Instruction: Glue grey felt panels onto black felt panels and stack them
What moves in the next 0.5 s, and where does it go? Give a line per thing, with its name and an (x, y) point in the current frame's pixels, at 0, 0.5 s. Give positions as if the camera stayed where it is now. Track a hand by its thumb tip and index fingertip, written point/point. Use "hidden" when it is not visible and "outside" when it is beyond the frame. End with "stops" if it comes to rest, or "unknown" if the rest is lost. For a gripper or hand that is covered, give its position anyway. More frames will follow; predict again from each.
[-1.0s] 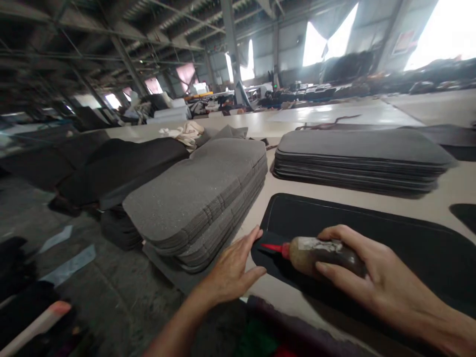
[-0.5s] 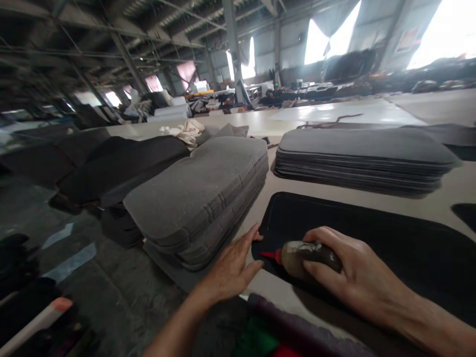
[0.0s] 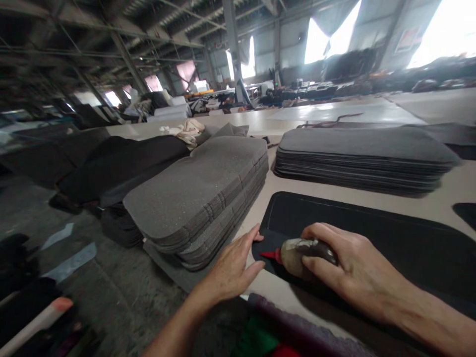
right hand: (312, 254)/(307, 251) (312, 241)/(308, 242)

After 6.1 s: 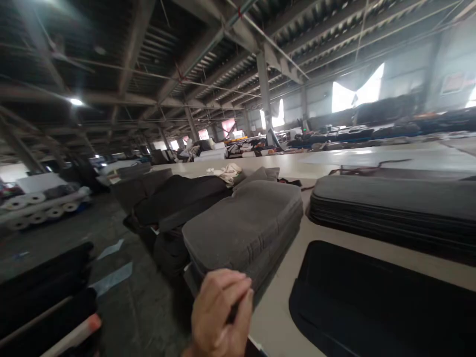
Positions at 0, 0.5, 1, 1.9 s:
grey felt panel: (245, 214) (243, 213) (245, 197) (236, 222)
left hand: (244, 293)/(251, 284) (213, 270)/(216, 271) (194, 234)/(198, 235) (165, 231)/(174, 240)

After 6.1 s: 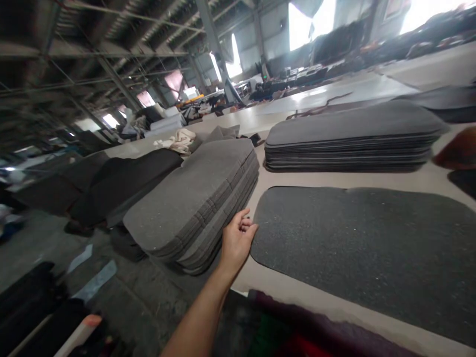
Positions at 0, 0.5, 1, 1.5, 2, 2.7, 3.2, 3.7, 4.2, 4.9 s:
grey felt panel: (361, 248) (366, 246) (361, 244) (342, 241) (340, 244) (344, 247) (336, 241) (338, 244) (342, 243) (344, 241)
left hand: (256, 225)/(250, 211) (255, 227)/(251, 210) (295, 233)/(291, 211) (298, 213)/(296, 198) (317, 211)/(311, 194) (340, 207)/(350, 202) (348, 211)/(339, 187) (351, 219)/(350, 216) stops

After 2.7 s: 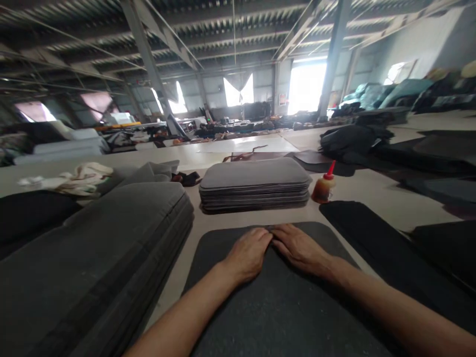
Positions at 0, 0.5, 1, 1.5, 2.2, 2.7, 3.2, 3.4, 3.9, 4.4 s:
grey felt panel: (274, 293) (269, 287) (271, 291) (274, 288) (275, 286) (275, 286) (269, 289) (268, 283) (272, 279) (274, 281)
left hand: (266, 249)/(272, 241) (272, 251)/(264, 227) (275, 260)/(274, 256) (275, 260)/(273, 256) (276, 260)/(272, 256) (275, 257)/(270, 232) (271, 256)/(267, 227) (266, 254)/(265, 231) (220, 237)/(214, 225) (195, 298)/(188, 275)
right hand: (274, 243)/(269, 237) (275, 245)/(272, 229) (269, 228)/(268, 227) (269, 227)/(270, 230) (265, 227)/(267, 229) (268, 220)/(268, 221) (270, 243)/(265, 229) (272, 245)/(274, 225) (337, 251)/(337, 236) (360, 285)/(354, 258)

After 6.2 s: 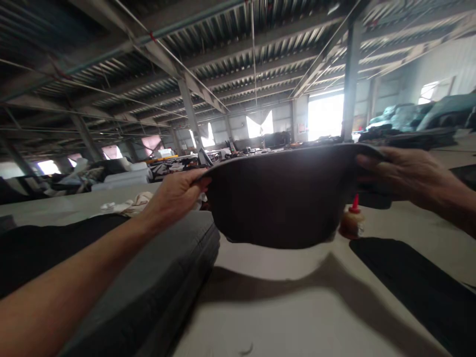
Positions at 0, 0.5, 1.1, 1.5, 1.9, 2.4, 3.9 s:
grey felt panel: (283, 149) (272, 201) (273, 201) stops
left hand: (210, 181)/(215, 183) (236, 209)/(236, 205) (233, 217)/(238, 209) (286, 272)/(286, 253) (306, 304)/(305, 282) (309, 307)/(308, 286) (241, 330)/(240, 305)

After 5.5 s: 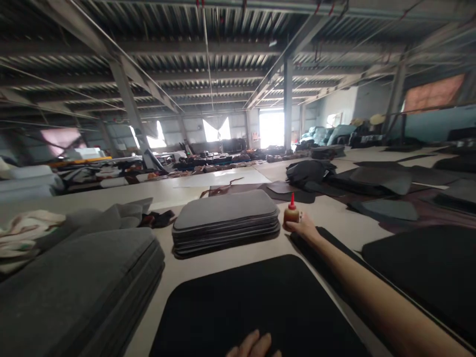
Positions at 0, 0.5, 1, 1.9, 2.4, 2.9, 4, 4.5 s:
glue bottle with red nozzle: (292, 216) (278, 238) (250, 282) outside outside outside (266, 249) (320, 246)

